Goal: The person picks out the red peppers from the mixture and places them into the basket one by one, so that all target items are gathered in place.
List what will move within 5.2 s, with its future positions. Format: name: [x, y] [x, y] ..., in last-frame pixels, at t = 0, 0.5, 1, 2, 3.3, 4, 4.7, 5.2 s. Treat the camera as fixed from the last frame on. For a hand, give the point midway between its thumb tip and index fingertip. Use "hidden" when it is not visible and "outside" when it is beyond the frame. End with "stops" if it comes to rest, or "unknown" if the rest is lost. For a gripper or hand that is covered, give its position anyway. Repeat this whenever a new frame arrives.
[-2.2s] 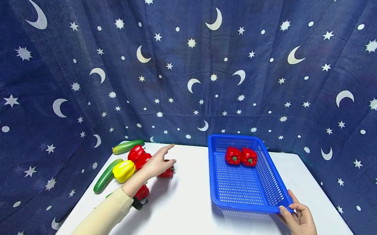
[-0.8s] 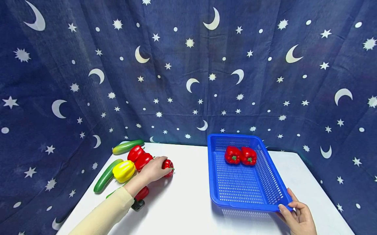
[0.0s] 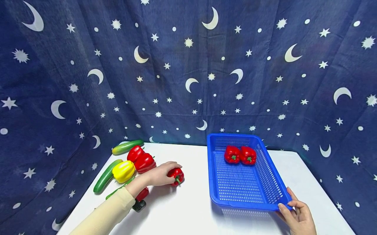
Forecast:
red bell pepper: [176, 176] [175, 175] [174, 174] [174, 174] [177, 170] [190, 155] [211, 155] [229, 153]
left hand: [179, 175] [177, 174] [177, 173] [174, 174] [178, 167] [191, 153] [212, 152] [231, 151]

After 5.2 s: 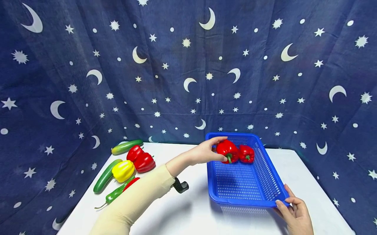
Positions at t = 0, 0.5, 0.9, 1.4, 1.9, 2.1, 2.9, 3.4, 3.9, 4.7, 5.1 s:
red bell pepper: [227, 151] [238, 151] [247, 151] [253, 152] [253, 158] [251, 159] [251, 166] [252, 170] stops
left hand: [229, 149] [241, 149] [250, 148] [256, 151] [256, 157] [255, 158] [254, 165] [255, 168] [256, 170] [253, 169] [252, 169]

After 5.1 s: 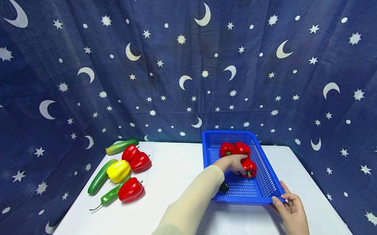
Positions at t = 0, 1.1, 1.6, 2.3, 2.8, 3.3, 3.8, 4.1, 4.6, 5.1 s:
left hand: [248, 167] [248, 155] [252, 152] [239, 152] [217, 154] [193, 157] [174, 165] [165, 171] [148, 178] [137, 184]

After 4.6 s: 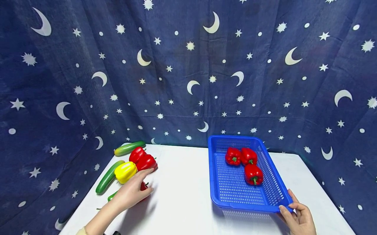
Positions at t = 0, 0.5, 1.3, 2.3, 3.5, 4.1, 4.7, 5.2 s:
red bell pepper: [140, 191] [139, 191] [144, 191] [149, 192] [147, 191] [154, 184] [167, 174] [178, 171]
left hand: [154, 180] [143, 186] [146, 189] [152, 190] [150, 189] [156, 183] [167, 173] [179, 170]

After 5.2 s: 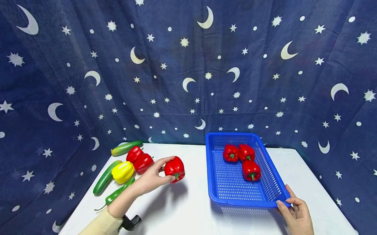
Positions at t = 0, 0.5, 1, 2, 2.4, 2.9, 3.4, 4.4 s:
red bell pepper: [174, 170] [185, 164] [196, 157] [222, 146] [228, 147] [235, 153] [238, 158] [234, 167]
left hand: [176, 169] [187, 164] [198, 155] [225, 143] [231, 144] [239, 150] [242, 158] [236, 166]

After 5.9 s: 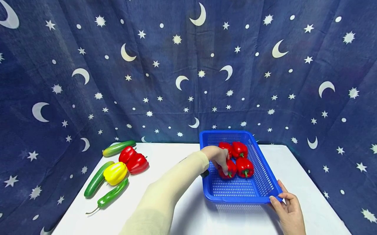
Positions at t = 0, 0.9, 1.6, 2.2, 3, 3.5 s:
left hand: [229, 168] [227, 165] [231, 152] [210, 138] [153, 146] [144, 157]

